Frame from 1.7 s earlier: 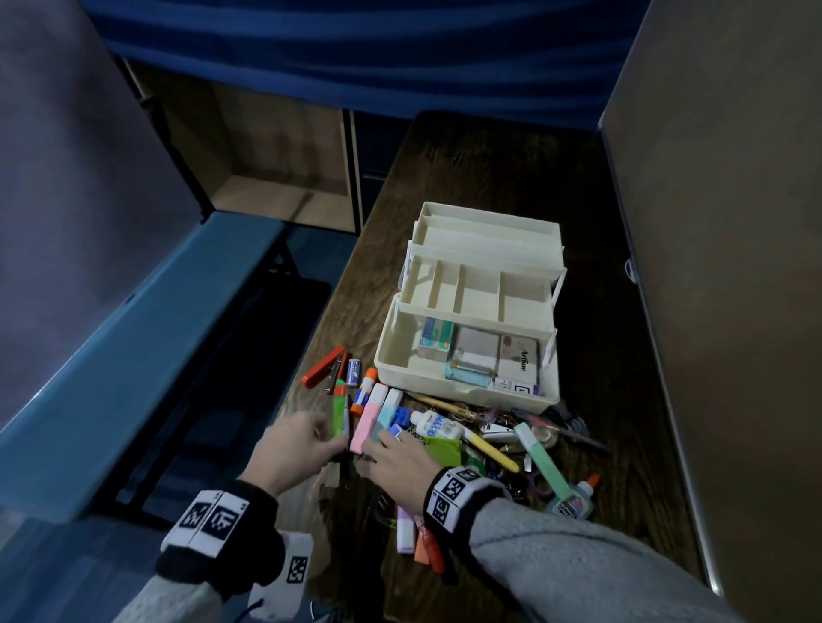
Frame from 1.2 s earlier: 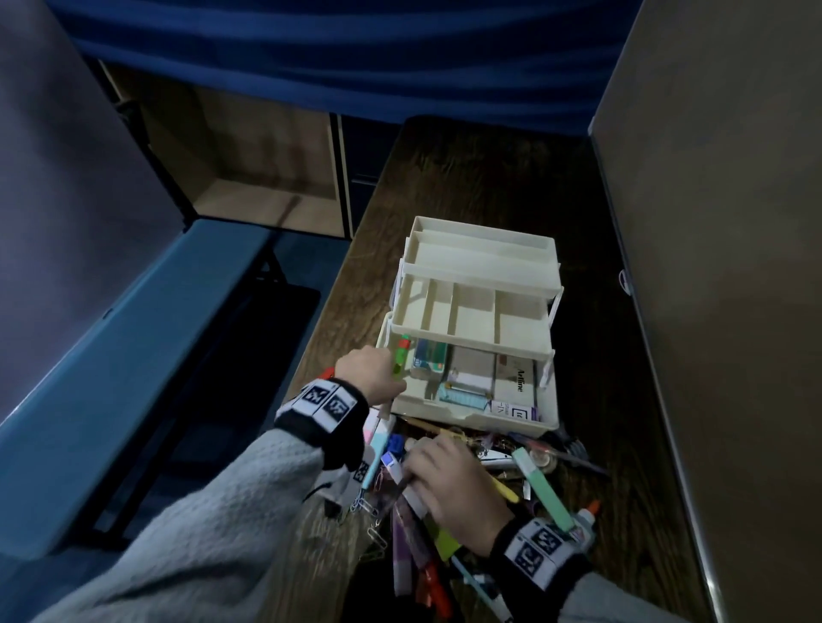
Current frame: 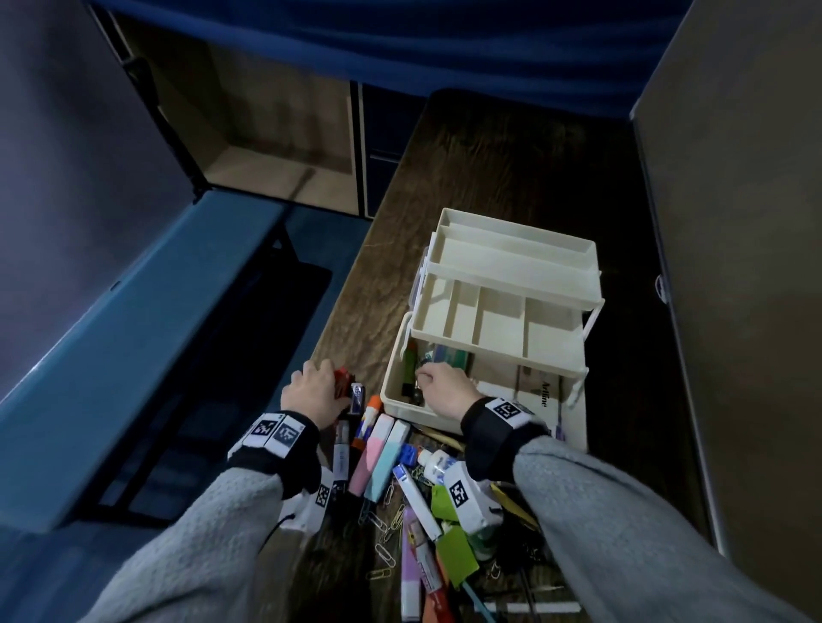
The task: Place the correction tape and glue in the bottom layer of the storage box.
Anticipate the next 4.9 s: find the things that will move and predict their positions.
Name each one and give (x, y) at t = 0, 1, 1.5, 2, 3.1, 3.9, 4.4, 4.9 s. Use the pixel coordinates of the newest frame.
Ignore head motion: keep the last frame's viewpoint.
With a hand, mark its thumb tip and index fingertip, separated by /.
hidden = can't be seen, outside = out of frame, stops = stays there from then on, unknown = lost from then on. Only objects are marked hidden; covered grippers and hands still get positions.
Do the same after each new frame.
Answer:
red stapler: (342, 380) (438, 371) (471, 383) (462, 383) (436, 365) (421, 360) (419, 362) (420, 353)
left hand: (348, 396)/(326, 373) (436, 377)/(438, 365) (421, 363)/(431, 366) (444, 384)/(414, 395) (463, 416)/(414, 398) (453, 404)/(415, 393) (449, 410)/(411, 404) (456, 406)/(433, 389)
right hand: (426, 376)/(418, 381) (433, 372)/(424, 366) (462, 380)/(479, 363) (477, 370)/(476, 365) (439, 371)/(433, 352) (419, 369)/(422, 372) (414, 372)/(404, 365) (423, 360)/(413, 343)

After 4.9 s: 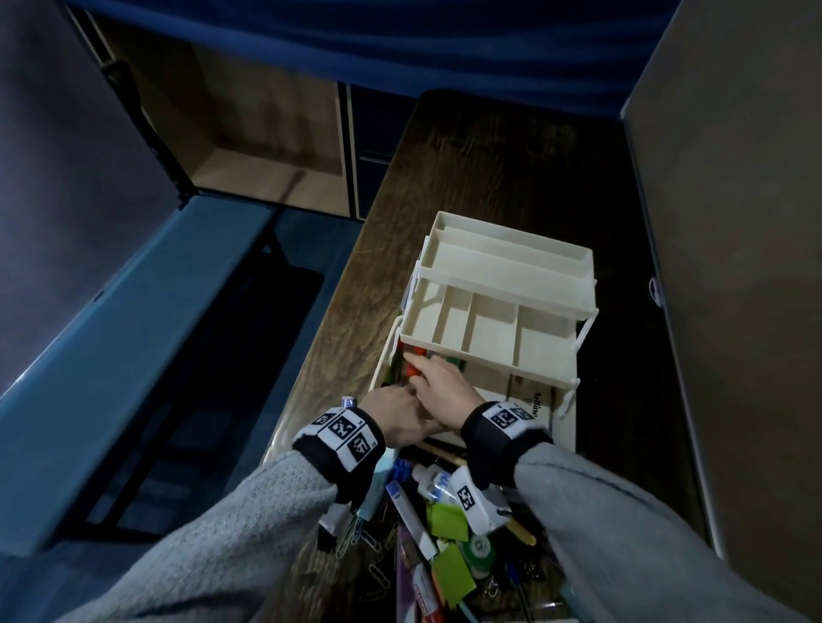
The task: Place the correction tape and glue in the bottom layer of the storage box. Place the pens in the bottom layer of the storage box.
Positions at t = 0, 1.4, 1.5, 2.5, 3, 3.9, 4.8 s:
red stapler: (412, 365) (418, 381) stops
green sticky note pad: (452, 575) (452, 575) (452, 575) (452, 575) (452, 575) (459, 584) (382, 491)
small grey stamp: hidden (599, 497) (599, 497) (607, 501) (616, 505) (633, 511) (633, 511)
left hand: (450, 420)/(426, 401) (298, 495)/(311, 490) (289, 500)/(302, 498) (382, 507)/(387, 509) (370, 506)/(378, 510) (462, 580)/(452, 558) (386, 506)/(394, 482)
right hand: (415, 373)/(405, 355) (534, 606)/(531, 614) (534, 613)/(533, 622) (622, 513)/(604, 492) (601, 487)/(593, 463) outside (514, 617)/(530, 604)

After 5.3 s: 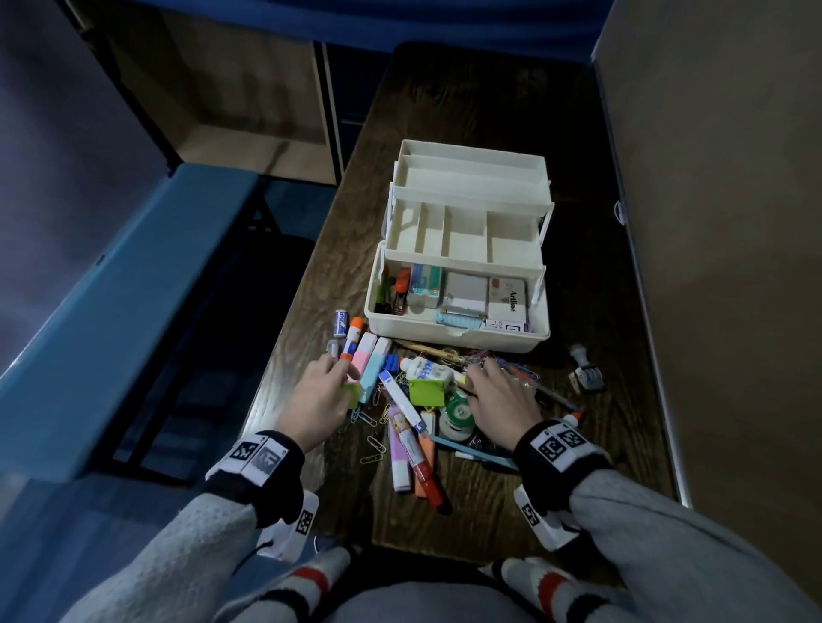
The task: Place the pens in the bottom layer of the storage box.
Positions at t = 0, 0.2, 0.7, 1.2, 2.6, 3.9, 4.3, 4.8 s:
red marker: (415, 457) (415, 457) (424, 463) (379, 421) (343, 364) hidden (318, 334) (292, 342)
black marker: (333, 349) (333, 349) (333, 349) (333, 349) (333, 349) (333, 349) (333, 349) (301, 346)
left hand: (353, 388)/(358, 377) (394, 402)/(379, 405) (434, 437)/(391, 438) (385, 397)/(370, 406) (355, 372)/(350, 366) (356, 346)/(319, 332) (348, 356)/(319, 356) (313, 339)/(308, 344)
right hand: (472, 393)/(470, 382) (463, 397)/(464, 390) (441, 419)/(442, 413) (453, 416)/(454, 414) (580, 422)/(574, 420) (489, 389)/(482, 392) (372, 358)/(359, 351) (349, 348)/(343, 347)

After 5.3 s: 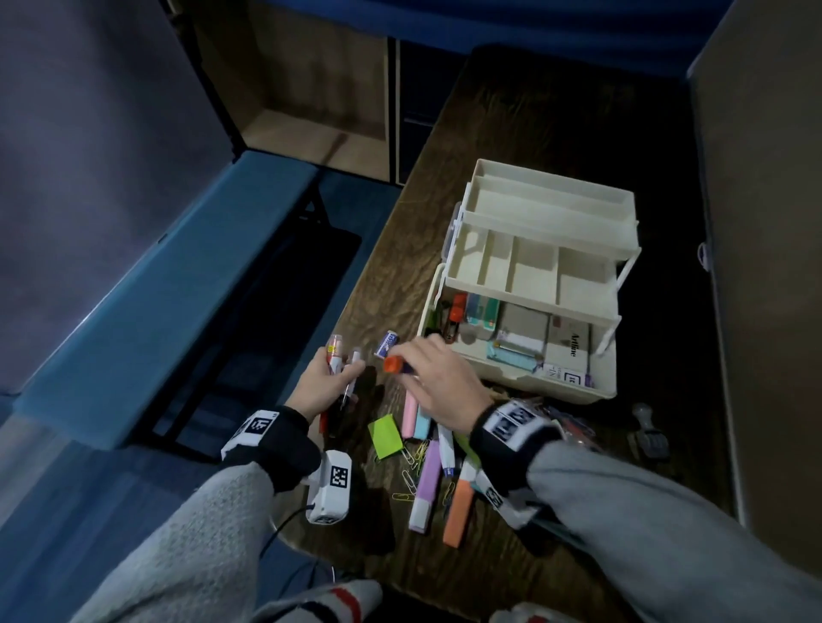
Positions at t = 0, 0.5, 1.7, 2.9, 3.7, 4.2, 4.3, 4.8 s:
orange-capped glue stick: (397, 365) (528, 436) (636, 439) hidden hidden hidden hidden hidden
red marker: (333, 362) (392, 377) (369, 360) (511, 330) (509, 348) (507, 359) (509, 358) (494, 359)
black marker: (351, 375) (405, 397) (380, 376) (510, 320) (525, 338) (543, 333) (558, 336) (495, 345)
left hand: (362, 364)/(347, 361) (408, 400)/(393, 380) (394, 377)/(371, 377) (501, 337)/(495, 331) (500, 354)/(504, 343) (503, 364)/(504, 340) (497, 363)/(506, 340) (467, 322)/(482, 321)
right hand: (398, 373)/(391, 358) (530, 446)/(527, 436) (627, 453)/(629, 433) (534, 363)/(505, 363) (545, 343)/(529, 335) (567, 334)/(570, 327) (568, 332)/(572, 326) (543, 349)/(513, 337)

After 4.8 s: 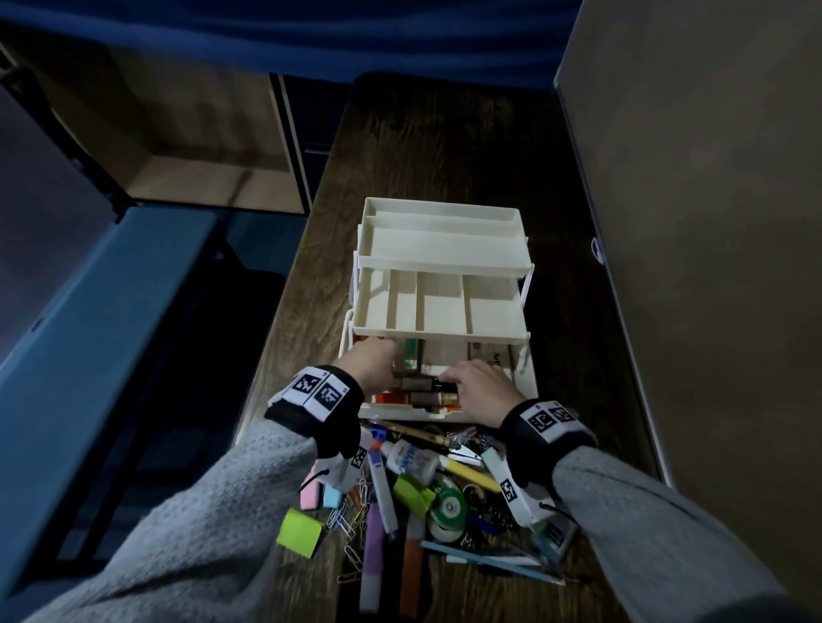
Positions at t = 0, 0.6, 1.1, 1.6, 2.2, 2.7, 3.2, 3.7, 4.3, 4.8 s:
small grey stamp: (580, 438) (580, 438) (580, 438) (580, 438) (580, 438) (580, 438) (580, 438) (580, 445) (586, 451) (580, 459)
left hand: (387, 370)/(403, 363) (388, 388)/(382, 391) (391, 381)/(382, 379) (406, 396)/(414, 389) (336, 427)/(334, 413) (298, 448)/(295, 427) (305, 442)/(296, 423) (303, 431)/(295, 419) (340, 454)/(314, 434) (332, 445)/(315, 433)
right hand: (467, 381)/(437, 373) (468, 386)/(451, 383) (499, 402)/(478, 405) (540, 423)/(522, 411) (541, 463)/(526, 457) (566, 499)/(549, 473) (587, 502)/(575, 476) (581, 468)/(573, 440) (583, 481)/(568, 468) (589, 484)/(573, 482)

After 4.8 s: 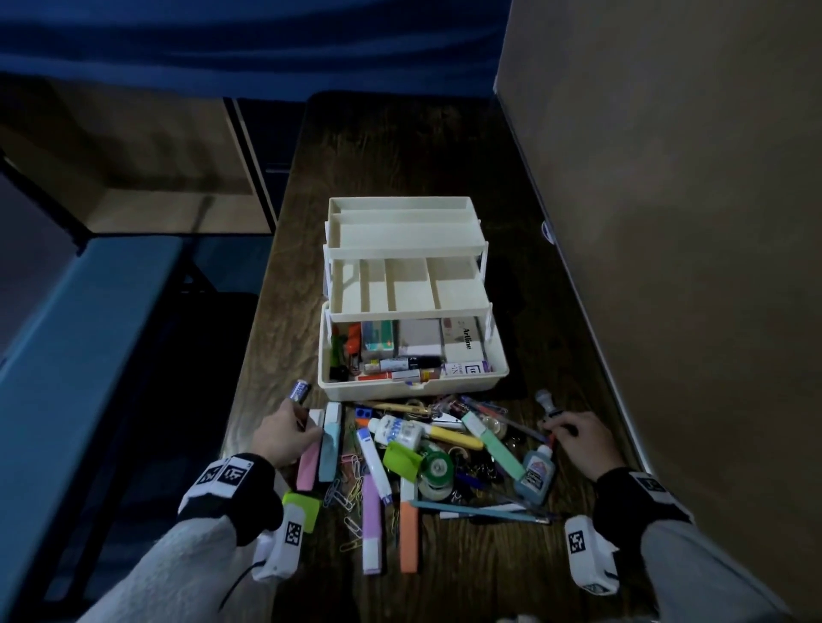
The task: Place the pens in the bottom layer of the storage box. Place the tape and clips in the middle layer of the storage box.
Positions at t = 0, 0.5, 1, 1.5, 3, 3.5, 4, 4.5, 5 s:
pink highlighter: (310, 451) (301, 454) (293, 451) (307, 423) hidden (296, 453) stops
mint green highlighter: (493, 444) (493, 444) (493, 444) (493, 444) (511, 422) stops
black binder clip: hidden hidden hidden hidden hidden hidden hidden (504, 445) (521, 432)
left hand: (321, 427)/(303, 419) (316, 429)/(297, 424) (300, 423)/(298, 420) (342, 432)/(310, 426) (317, 423)/(292, 412) (451, 464)/(471, 445) (463, 484)/(473, 464) (446, 439)/(439, 437) (484, 451)/(483, 441)
right hand: (559, 431)/(545, 432) (544, 418)/(532, 412) (543, 417)/(528, 414) (534, 413)/(519, 406) (515, 440)/(513, 416) (492, 481)/(470, 444) (487, 475)/(477, 454) (515, 451)/(514, 439) (527, 440)/(525, 430)

